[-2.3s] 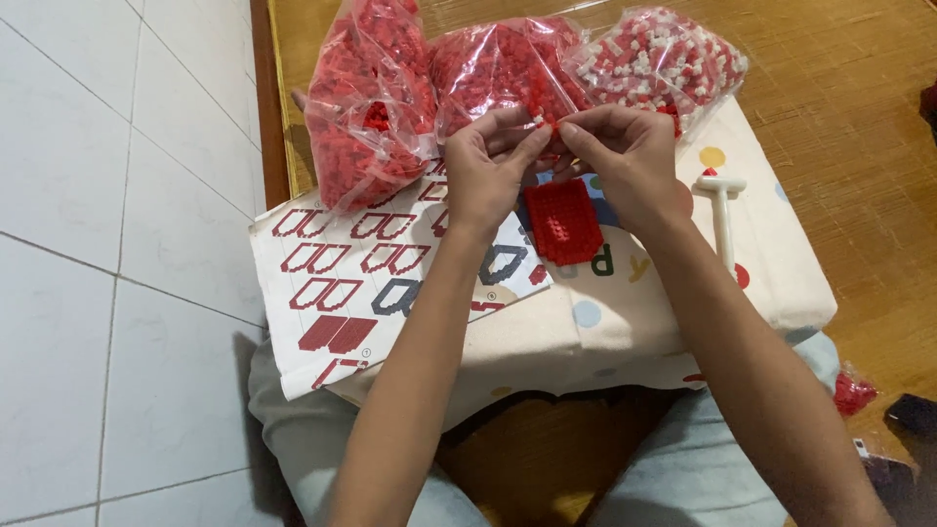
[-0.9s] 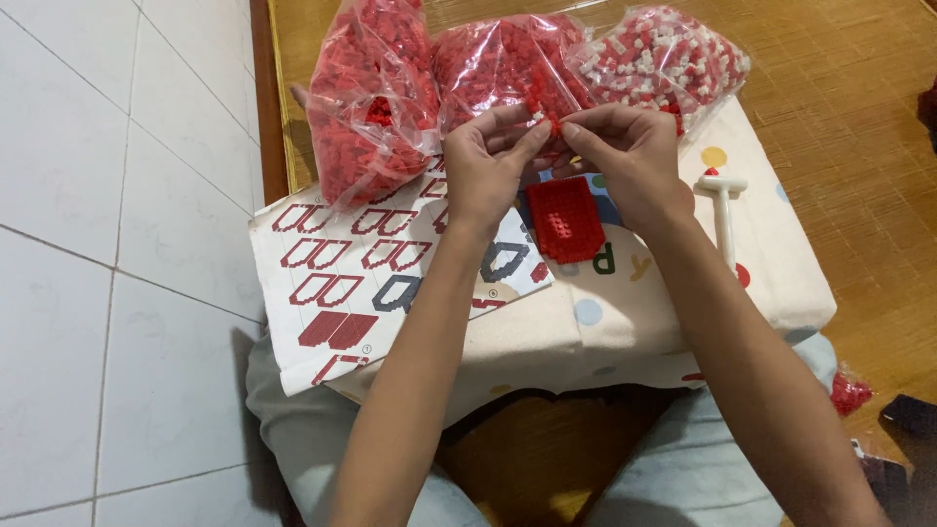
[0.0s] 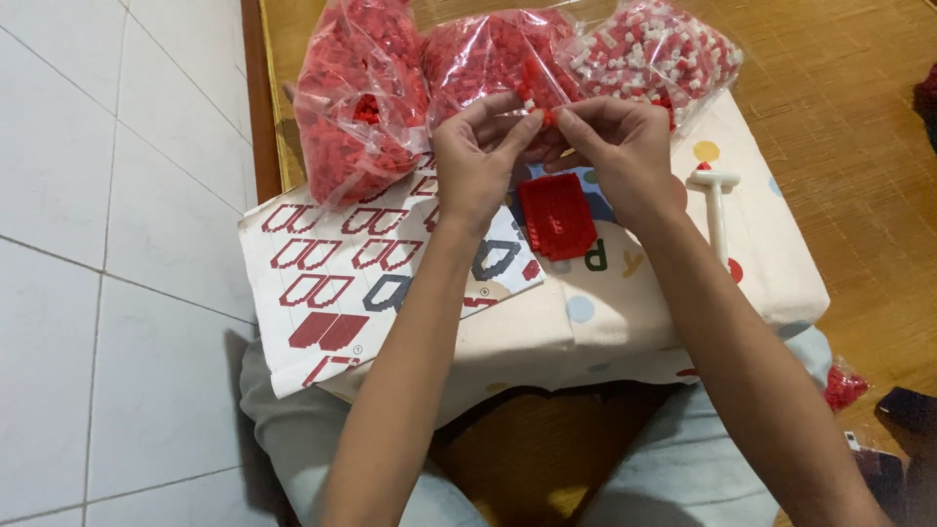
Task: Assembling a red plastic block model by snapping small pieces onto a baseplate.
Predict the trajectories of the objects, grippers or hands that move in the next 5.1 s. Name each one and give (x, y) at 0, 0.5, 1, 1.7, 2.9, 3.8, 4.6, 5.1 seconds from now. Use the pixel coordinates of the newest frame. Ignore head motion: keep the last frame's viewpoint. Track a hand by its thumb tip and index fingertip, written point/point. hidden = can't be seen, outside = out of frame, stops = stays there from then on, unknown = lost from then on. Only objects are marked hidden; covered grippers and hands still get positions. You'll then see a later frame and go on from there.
small red block cluster: (546, 117) (529, 102) (561, 114) (563, 121) (572, 108) (569, 117) (561, 121) (555, 122)
left hand: (537, 120)/(524, 97) (534, 116)/(532, 94) (548, 112)/(550, 102) (560, 119)/(555, 111) (563, 128)/(557, 119) (565, 140)/(563, 132) (563, 141)/(559, 140) (562, 141)/(558, 140)
right hand: (558, 121)/(549, 115) (599, 91)/(600, 98) (583, 103)/(579, 117) (577, 105)/(578, 121) (593, 87)/(599, 119) (579, 100)/(574, 133) (582, 115)/(582, 121) (579, 135)/(581, 120)

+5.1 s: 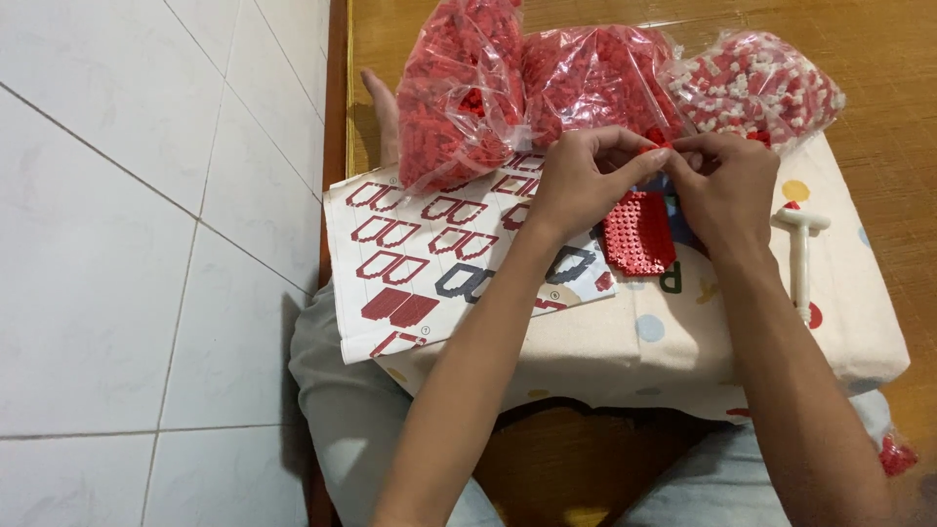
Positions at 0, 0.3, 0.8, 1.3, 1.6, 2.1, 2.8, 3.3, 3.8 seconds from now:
right hand: (670, 158)/(673, 144) (668, 161)/(670, 146) (664, 164)/(667, 137) (663, 166)/(670, 126) (663, 170)/(670, 125) (663, 167)/(664, 141) (664, 166)/(668, 147) stops

